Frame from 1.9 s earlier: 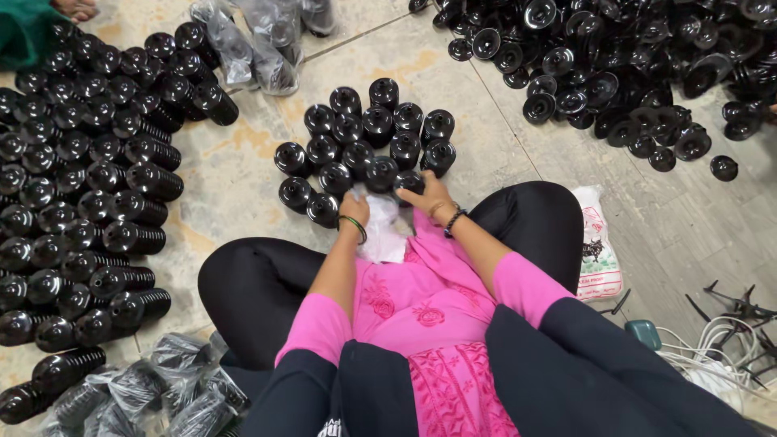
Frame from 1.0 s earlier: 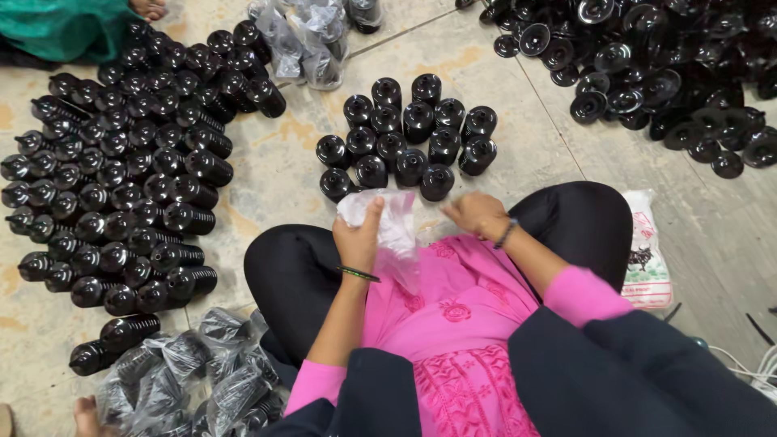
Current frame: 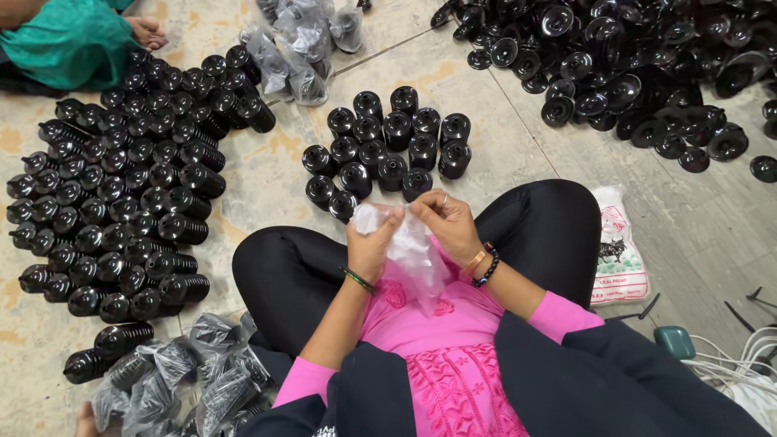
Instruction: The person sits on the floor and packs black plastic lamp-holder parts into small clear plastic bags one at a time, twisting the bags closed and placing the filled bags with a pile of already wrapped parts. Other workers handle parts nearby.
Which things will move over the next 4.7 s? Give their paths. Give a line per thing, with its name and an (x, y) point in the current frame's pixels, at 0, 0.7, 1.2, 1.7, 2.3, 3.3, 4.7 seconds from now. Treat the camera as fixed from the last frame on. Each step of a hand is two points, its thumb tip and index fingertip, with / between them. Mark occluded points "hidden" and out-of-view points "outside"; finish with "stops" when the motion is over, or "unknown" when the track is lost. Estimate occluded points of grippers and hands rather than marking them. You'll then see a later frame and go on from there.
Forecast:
bunch of clear plastic bags: (403, 246) (392, 280) (351, 327) (423, 235) (402, 224) (406, 290) (407, 270)
single clear plastic bag: hidden (416, 232) (429, 311) (406, 191) (413, 202) (417, 240) (419, 233)
stack of black lamp-holder parts: (416, 185) (416, 185) (416, 185) (416, 185) (416, 198) (417, 243) (418, 234)
left hand: (398, 214)/(392, 211) (397, 221)/(407, 226) (390, 302)/(395, 308) (403, 197)/(404, 195) (392, 187)/(396, 186) (409, 230)/(416, 231) (408, 234)/(402, 235)
right hand: (418, 209)/(416, 210) (427, 206)/(427, 219) (471, 290)/(463, 293) (423, 167)/(425, 180) (425, 189)/(421, 182) (428, 255)/(420, 249) (419, 248)/(422, 243)

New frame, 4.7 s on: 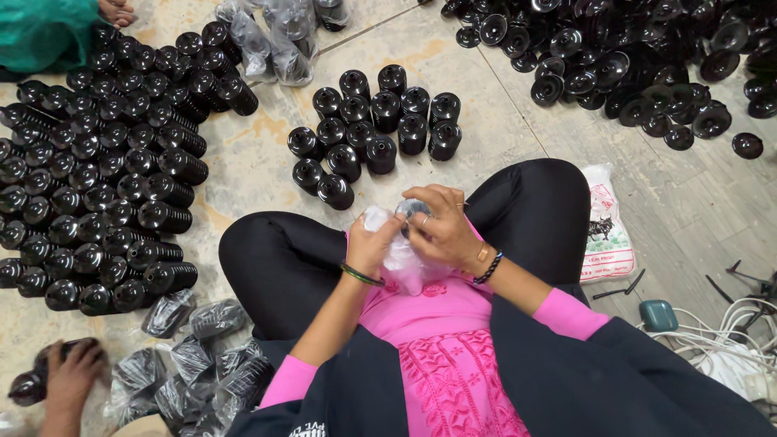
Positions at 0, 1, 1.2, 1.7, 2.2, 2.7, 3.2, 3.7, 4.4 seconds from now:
single clear plastic bag: (412, 215) (406, 207) (407, 207) (395, 209) (397, 207) (386, 202) (390, 203) (401, 210) (405, 214)
stack of black lamp-holder parts: (412, 215) (404, 207) (406, 207) (394, 209) (397, 207) (386, 201) (389, 203) (399, 211) (404, 213)
left hand: (400, 217)/(394, 217) (404, 218)/(405, 213) (401, 210)/(402, 209) (391, 210)/(389, 208) (394, 211)/(391, 211) (381, 208)/(384, 205) (390, 207)/(388, 209) (389, 216)/(387, 217) (414, 227)/(411, 221)
right hand: (412, 230)/(415, 224) (414, 217)/(414, 197) (412, 217)/(415, 195) (423, 201)/(426, 200) (408, 211)/(408, 208) (399, 217)/(398, 201) (407, 208)/(413, 204) (426, 202)/(429, 199) (426, 214)/(426, 213)

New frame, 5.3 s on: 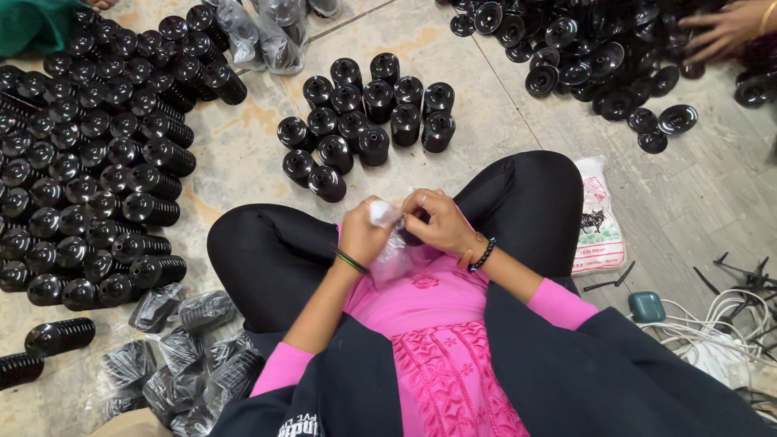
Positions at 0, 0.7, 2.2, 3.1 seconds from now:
bunch of clear plastic bags: (388, 245) (392, 241) (378, 189) (378, 236)
single clear plastic bag: (408, 225) (396, 204) hidden hidden
stack of black lamp-holder parts: (409, 227) (396, 204) hidden hidden
left hand: (396, 216)/(391, 210) (392, 203)/(387, 203) (383, 151)/(373, 155) (372, 191)/(381, 203)
right hand: (407, 218)/(409, 215) (400, 213)/(401, 209) (393, 173)/(384, 153) (402, 184)/(403, 192)

